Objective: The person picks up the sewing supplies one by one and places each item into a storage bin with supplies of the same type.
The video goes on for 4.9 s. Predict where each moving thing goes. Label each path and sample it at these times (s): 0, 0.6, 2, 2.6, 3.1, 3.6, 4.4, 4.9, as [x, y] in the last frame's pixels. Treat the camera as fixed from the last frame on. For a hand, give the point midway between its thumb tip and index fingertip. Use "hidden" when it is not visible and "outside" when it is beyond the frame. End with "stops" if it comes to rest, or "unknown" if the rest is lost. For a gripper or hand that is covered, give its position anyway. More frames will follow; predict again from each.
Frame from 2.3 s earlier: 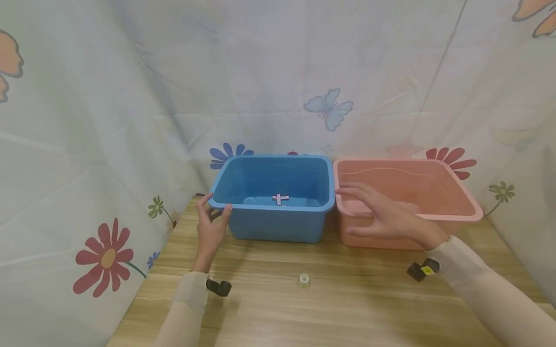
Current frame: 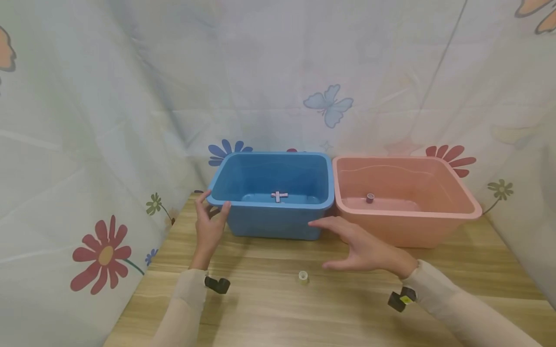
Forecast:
right hand: [310, 243] [306, 249] [297, 265] [295, 272] stops

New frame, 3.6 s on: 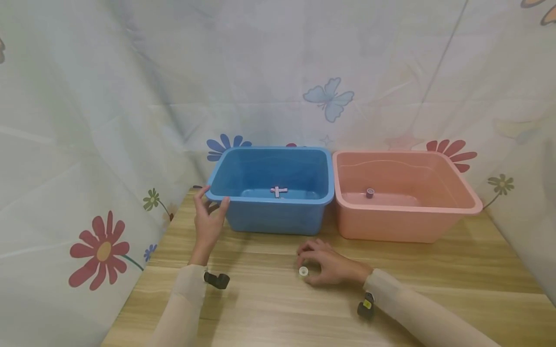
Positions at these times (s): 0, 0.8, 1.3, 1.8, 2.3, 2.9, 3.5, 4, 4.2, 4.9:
small pale yellow thread spool: [303, 273] [303, 272] [303, 270] [304, 265] [307, 260] [309, 257] [311, 253] [313, 249] [314, 247] [322, 231]
right hand: [296, 272] [295, 271] [296, 269] [298, 264] [300, 260] [301, 256] [302, 254] [303, 249] [304, 247] [312, 232]

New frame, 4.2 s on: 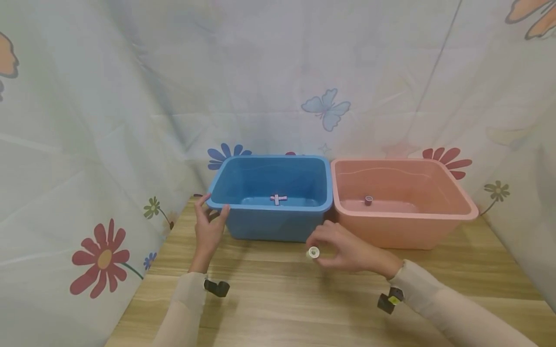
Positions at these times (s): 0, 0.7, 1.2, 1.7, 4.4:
small pale yellow thread spool: [313, 253] [320, 236] [324, 228] [329, 218] hidden
right hand: [303, 253] [311, 238] [315, 230] [321, 219] unknown

